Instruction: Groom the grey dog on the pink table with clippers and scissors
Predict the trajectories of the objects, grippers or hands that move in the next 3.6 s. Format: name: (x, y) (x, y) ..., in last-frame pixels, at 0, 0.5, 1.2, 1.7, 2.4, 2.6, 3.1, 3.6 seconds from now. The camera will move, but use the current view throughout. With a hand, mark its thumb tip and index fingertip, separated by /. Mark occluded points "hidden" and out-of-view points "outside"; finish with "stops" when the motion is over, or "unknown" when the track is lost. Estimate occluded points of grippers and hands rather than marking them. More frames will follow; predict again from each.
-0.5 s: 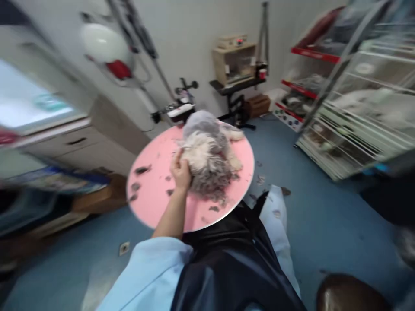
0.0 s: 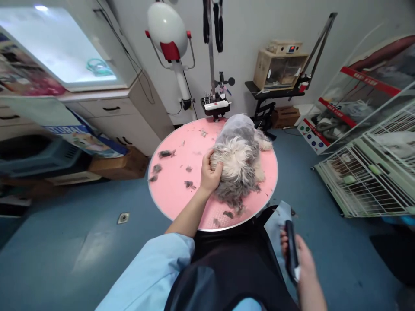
black and silver clipper: (292, 251) (289, 228) (266, 148) (253, 151) (251, 161) (247, 160) (237, 163) (239, 138)
grey dog: (237, 155) (235, 154) (232, 151) (227, 148) (228, 149) (228, 149) (227, 151) (223, 151)
right hand: (295, 237)/(294, 232) (288, 214)/(280, 211) (248, 152)/(254, 148) (233, 163)/(241, 154) (226, 172)/(238, 152) (226, 171)/(234, 154) (220, 175)/(226, 159) (222, 155)/(232, 140)

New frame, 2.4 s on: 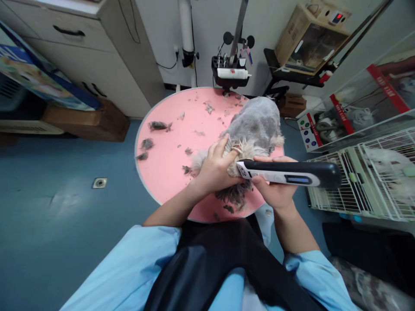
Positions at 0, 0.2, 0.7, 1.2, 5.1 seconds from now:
black and silver clipper: (289, 174) (284, 171) (272, 173) (291, 145) hidden
left hand: (244, 178)/(239, 151) (244, 178)/(240, 151) (241, 184)/(239, 152) (231, 182)/(230, 144) (231, 172)/(228, 149)
right hand: (250, 176)/(272, 157) (250, 175)/(266, 158) (245, 182)/(256, 163) (261, 163)/(272, 140) (306, 56)/(342, 33)

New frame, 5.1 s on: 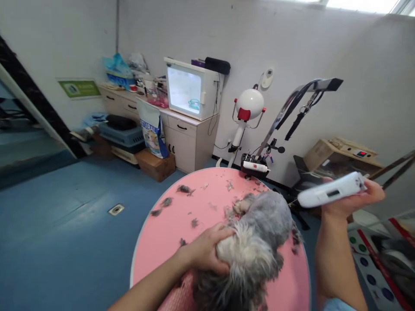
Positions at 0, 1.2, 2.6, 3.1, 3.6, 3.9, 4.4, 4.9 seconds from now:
white clipper with paw print: (332, 190) (302, 251) (256, 267) outside outside outside (253, 299) (267, 289)
grey dog: (253, 242) (249, 245) (232, 238) (237, 234) (238, 233) (236, 233) (236, 234) (229, 241)
left hand: (227, 277)/(235, 239) (260, 294)/(251, 245) outside/(231, 296) outside outside outside outside outside
right hand: (323, 181)/(355, 176) (305, 248)/(291, 248) (254, 266)/(250, 255) outside/(242, 300) (220, 310)/(237, 292) (223, 305)/(239, 291) (228, 310)/(242, 284) (245, 300)/(259, 270)

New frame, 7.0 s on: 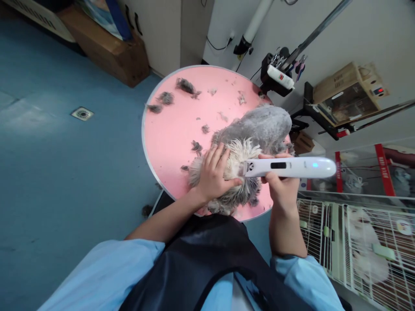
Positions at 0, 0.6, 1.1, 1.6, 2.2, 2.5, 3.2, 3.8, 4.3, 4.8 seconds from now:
white clipper with paw print: (289, 168) (263, 187) (274, 186) (264, 167) (263, 186) (264, 191) (275, 204) (275, 187) (285, 200) (279, 186)
grey dog: (245, 145) (244, 144) (244, 144) (244, 143) (252, 148) (254, 148) (252, 143) (252, 146) (249, 146) (246, 146)
left hand: (243, 184)/(230, 149) (238, 176)/(227, 151) (245, 183)/(230, 151) (245, 188)/(230, 150) (193, 165)/(189, 162) (237, 172)/(236, 166) (233, 175)/(228, 156) (229, 172)/(229, 164) (233, 181)/(230, 157) (240, 179)/(235, 158)
right hand: (262, 172)/(277, 161) (237, 183)/(258, 175) (251, 182)/(268, 173) (250, 181)/(258, 162) (255, 187)/(247, 178) (259, 189)/(249, 182) (245, 201)/(258, 188) (269, 182)/(253, 184) (270, 206)/(266, 186) (274, 180)/(272, 180)

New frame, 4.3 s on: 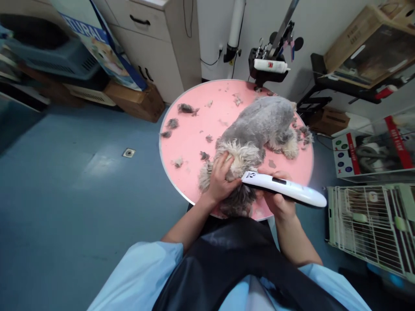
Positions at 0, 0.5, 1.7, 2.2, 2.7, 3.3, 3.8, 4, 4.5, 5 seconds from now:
white clipper with paw print: (284, 188) (295, 175) stops
white ear powder bottle: (271, 66) (271, 66) (271, 65) (264, 68) (269, 63) (291, 137) (291, 134) (282, 153) (281, 164) (281, 164)
left hand: (243, 179)/(234, 157) (250, 177)/(239, 157) (239, 177)/(236, 156) (235, 173)/(234, 153) (234, 172)/(234, 152) (249, 169)/(235, 146) (250, 170)/(236, 145) (249, 171)/(237, 147) stops
right hand: (277, 197)/(273, 178) (291, 170)/(289, 170) (279, 56)/(282, 56) (270, 78)/(273, 70) (271, 69)/(279, 59) (266, 155)/(265, 139) (269, 145)/(271, 135) (276, 155)/(278, 151) (236, 160)/(239, 164) (237, 167)/(240, 166)

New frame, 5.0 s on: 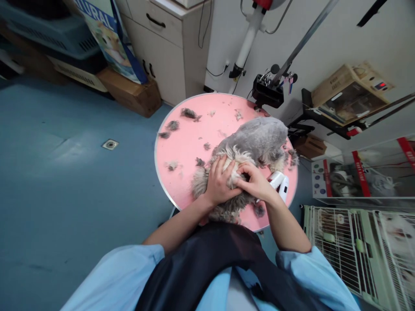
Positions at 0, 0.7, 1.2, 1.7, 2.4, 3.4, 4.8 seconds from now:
grey dog: (245, 155) (243, 156) (244, 156) (242, 157) (242, 158) (254, 166) (268, 161)
left hand: (241, 186)/(235, 162) (224, 170)/(225, 162) (227, 176)/(226, 176) (227, 179)/(221, 188) (222, 175)/(221, 181) (230, 174)/(215, 180) (243, 186)/(230, 192)
right hand: (233, 178)/(236, 178) (235, 180)/(236, 177) (234, 182)/(238, 182) (228, 185)/(232, 186) (239, 177)/(241, 185) (287, 176)/(294, 158) (244, 193)/(243, 198)

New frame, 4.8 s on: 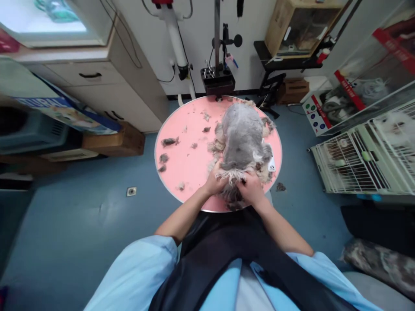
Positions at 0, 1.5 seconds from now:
grey dog: (241, 147) (246, 154)
left hand: (232, 175)/(226, 183) (227, 168)/(227, 166)
right hand: (235, 179)/(237, 182) (228, 176)/(241, 154)

